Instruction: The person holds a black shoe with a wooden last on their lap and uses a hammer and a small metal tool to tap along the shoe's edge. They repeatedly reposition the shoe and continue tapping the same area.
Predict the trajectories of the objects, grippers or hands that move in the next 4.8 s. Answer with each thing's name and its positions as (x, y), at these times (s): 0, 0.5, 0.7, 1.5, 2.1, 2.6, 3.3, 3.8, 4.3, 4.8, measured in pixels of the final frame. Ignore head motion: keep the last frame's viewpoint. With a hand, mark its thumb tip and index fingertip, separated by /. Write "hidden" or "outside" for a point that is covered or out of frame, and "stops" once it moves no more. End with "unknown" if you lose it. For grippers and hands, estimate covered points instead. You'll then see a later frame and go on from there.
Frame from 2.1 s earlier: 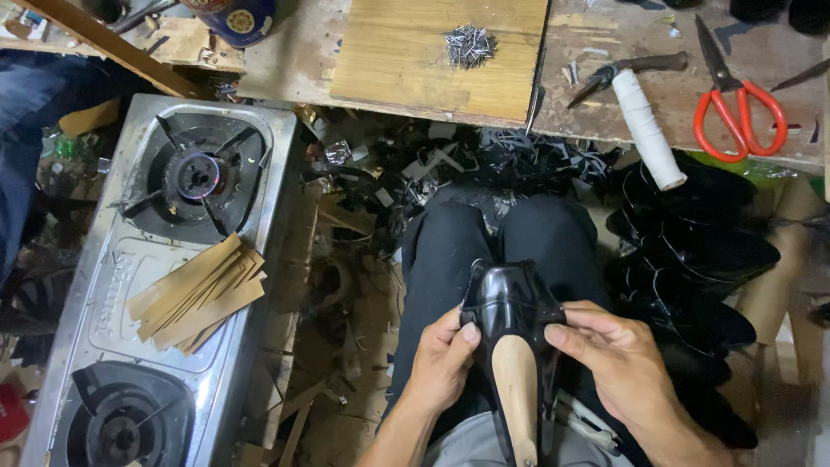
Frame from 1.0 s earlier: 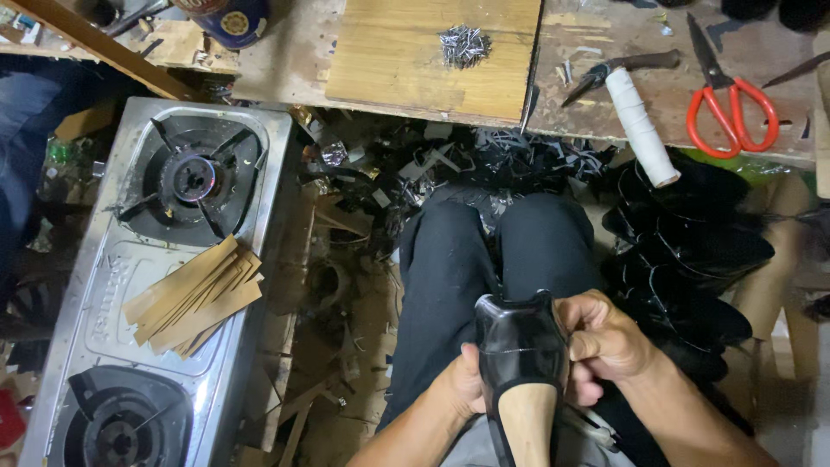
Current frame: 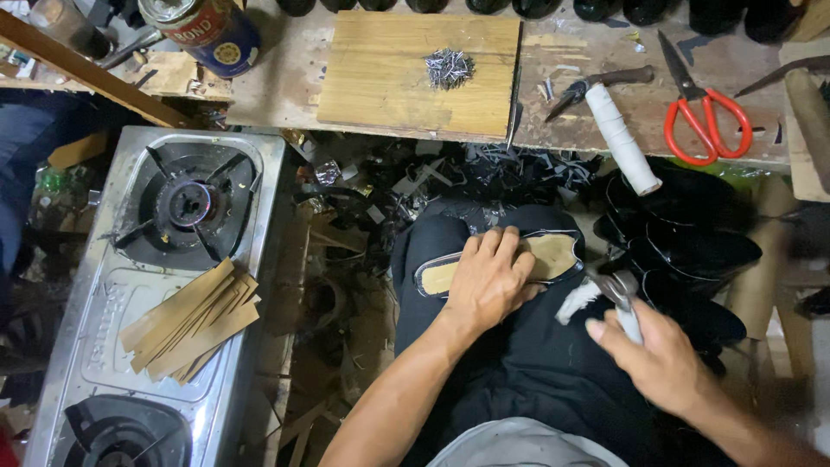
metal pliers with white wrapped handles: (624, 307) (567, 276) (579, 261) (561, 267) (604, 258) (559, 264) (659, 267) (494, 323) (508, 344) (481, 308)
left hand: (534, 292)/(526, 259) (533, 293)/(522, 270) (533, 290)/(522, 268) (530, 286)/(527, 265) (530, 289)/(521, 256) (528, 289)/(518, 259) (566, 266)/(555, 248) (447, 289)/(436, 262) (466, 327)/(467, 306) (445, 290)/(443, 270)
right hand: (595, 324)/(608, 320) (566, 276)/(562, 278) (563, 263)/(572, 276) (561, 281)/(576, 281) (586, 266)/(583, 280) (555, 284)/(559, 302) (624, 286)/(632, 233) (494, 337)/(479, 328) (515, 353)/(499, 343) (470, 301)/(476, 298)

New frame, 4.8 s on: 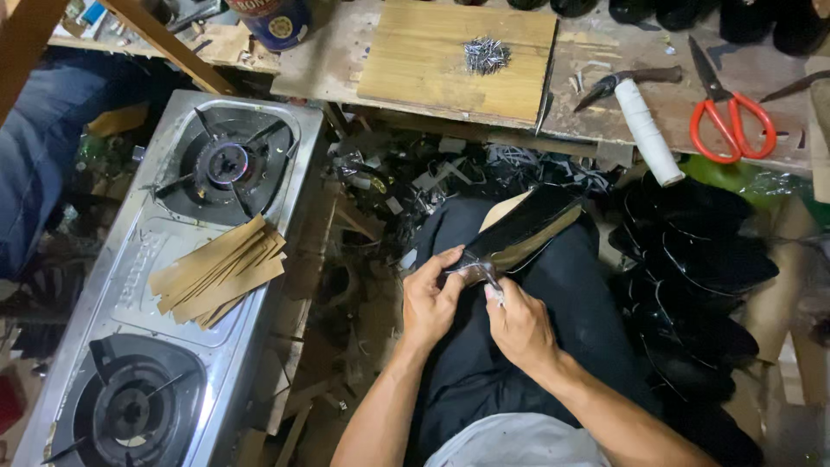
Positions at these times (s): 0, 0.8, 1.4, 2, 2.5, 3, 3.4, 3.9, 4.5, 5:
black shoe on wooden last: (516, 237) (519, 235) (519, 236) (522, 234) (512, 257) (514, 255) (510, 254) (452, 235) (284, 164) (494, 294)
metal pliers with white wrapped handles: (494, 288) (500, 291) (500, 287) (507, 323) (507, 331) (530, 52) (565, 46) (533, 176) (314, 141) (565, 284)
left hand: (460, 272)/(459, 252) (477, 265)/(476, 250) (467, 270)/(467, 240) (472, 291)/(481, 247) (457, 297)/(466, 256) (465, 306)/(449, 260) (466, 296)/(458, 266) (357, 266)/(310, 231) (393, 298)/(376, 269) (488, 261)/(487, 231)
right hand: (484, 281)/(490, 280) (511, 310)/(510, 286) (501, 297)/(513, 298) (503, 323)/(489, 323) (524, 346)/(499, 315) (534, 62)/(531, 45) (548, 71)/(563, 56) (513, 210)/(508, 176) (310, 156)/(295, 118) (552, 293)/(549, 290)

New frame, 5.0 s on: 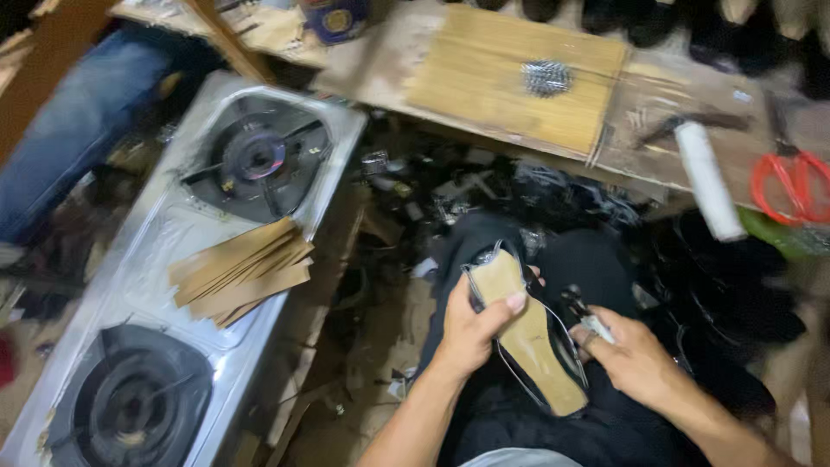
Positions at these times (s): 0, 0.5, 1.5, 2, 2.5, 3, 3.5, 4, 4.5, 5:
black shoe on wooden last: (524, 331) (578, 349) (583, 357) (585, 361) (579, 357) (587, 363) (585, 369) (578, 375) (592, 383) (582, 382)
metal pliers with white wrapped handles: (589, 322) (627, 327) (639, 329) (642, 348) (621, 347) (626, 350) (628, 357) (611, 364) (660, 376) (624, 373)
left hand: (523, 297)/(521, 262) (599, 331)/(584, 268) (602, 324)/(588, 273) (596, 319)/(592, 279) (583, 311)/(591, 282) (596, 316)/(604, 283) (594, 326)/(601, 294) (579, 326)/(584, 296) (602, 354)/(599, 307) (588, 343)/(594, 308)
right hand: (575, 330)/(571, 326) (648, 358)/(610, 305) (660, 364)/(633, 312) (628, 363)/(622, 350) (614, 366)/(617, 313) (616, 364)/(627, 316) (624, 380)/(633, 330) (596, 383)/(608, 335) (649, 403)/(620, 352) (614, 393)/(618, 347)

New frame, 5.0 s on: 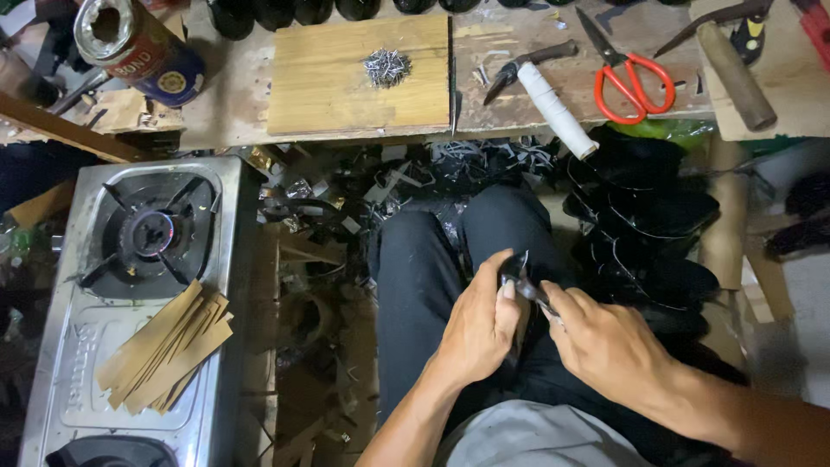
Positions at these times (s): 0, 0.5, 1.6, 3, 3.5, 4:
black shoe on wooden last: (516, 324) (523, 332) (479, 343) (489, 304) stops
metal pliers with white wrapped handles: (542, 302) (562, 312) (493, 329) (550, 375) stops
hammer with white wrapped handle: (547, 100) (547, 100) (547, 100) (666, 223) (526, 264) (619, 314)
left hand: (509, 288)/(507, 254) (515, 303)/(506, 262) (459, 318)/(466, 279) (438, 219)/(497, 224) stops
right hand: (552, 322)/(544, 280) (569, 331)/(559, 320) (510, 357)/(503, 309) (573, 240)/(570, 215) (522, 280)/(519, 249) (559, 303)/(547, 296)

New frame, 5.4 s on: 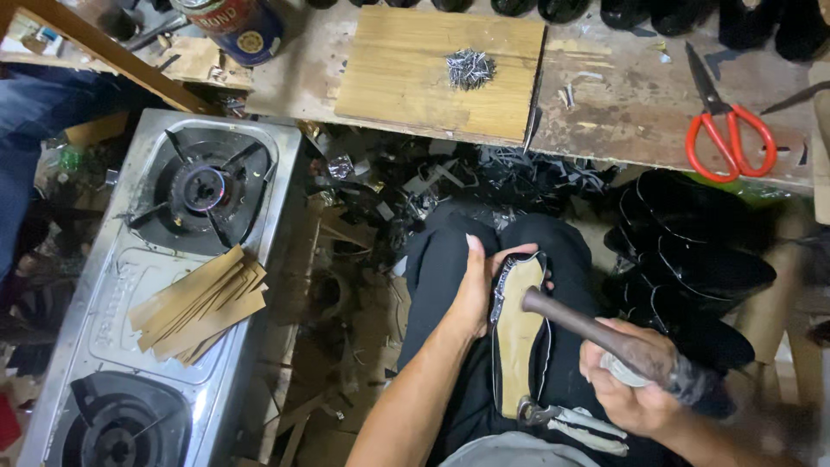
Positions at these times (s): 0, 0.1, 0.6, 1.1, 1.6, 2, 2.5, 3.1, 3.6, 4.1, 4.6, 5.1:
black shoe on wooden last: (519, 335) (517, 335) (520, 336) (512, 346) (503, 337) (520, 353) (546, 357) (548, 357) (517, 293) (488, 307) (510, 319) (491, 312)
metal pliers with white wrapped handles: (571, 423) (571, 423) (571, 423) (571, 423) (562, 434) (624, 410) (613, 386) (606, 367) (563, 297) (515, 328) (563, 339) (525, 338)
hammer with white wrapped handle: (629, 357) (558, 307) (574, 281) (649, 139) (667, 161) stops
left hand: (471, 233)/(540, 245) (472, 236)/(536, 248) (474, 237)/(533, 240) (522, 279)/(516, 265) (502, 293)/(508, 267) (532, 326)/(525, 287) (556, 356)/(545, 305) (557, 354)/(545, 303) (493, 284)/(499, 231) (473, 284)/(489, 258) (521, 319)/(510, 269) (481, 298)/(492, 267)
right hand: (590, 358)/(588, 319) (554, 340)/(561, 302) (574, 305)/(583, 279) (637, 176)/(652, 135) (561, 418)/(549, 399) (609, 436)/(572, 353) (604, 394)/(575, 380) (596, 372)/(586, 328) (576, 303)/(546, 245) (520, 326)/(511, 274) (597, 353)/(542, 289) (525, 340)/(515, 295)

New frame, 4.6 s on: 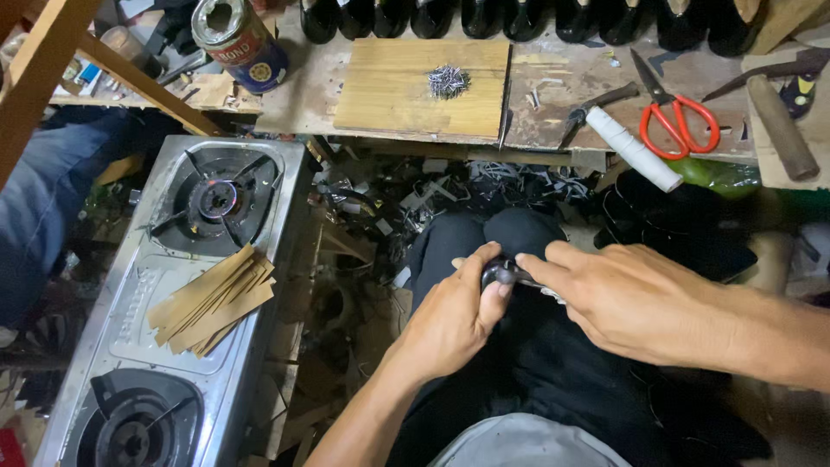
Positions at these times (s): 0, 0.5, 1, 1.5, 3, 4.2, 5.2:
black shoe on wooden last: (495, 285) (478, 283) (496, 288) (488, 291) (492, 275) (494, 283) (485, 296)
metal pliers with white wrapped handles: (537, 284) (508, 294) (537, 290) (526, 298) (521, 268) (522, 277) (521, 305)
left hand: (504, 282)/(493, 242) (467, 267)/(477, 245) (501, 287)/(492, 244) (483, 281)/(484, 245) (476, 274)/(483, 240) (481, 268)/(485, 244) (478, 282)/(481, 250)
right hand: (577, 312)/(524, 260) (514, 312)/(501, 271) (570, 314)/(528, 261) (538, 322)/(515, 271) (544, 286)/(519, 245) (567, 297)/(527, 252) (549, 323)/(515, 272)

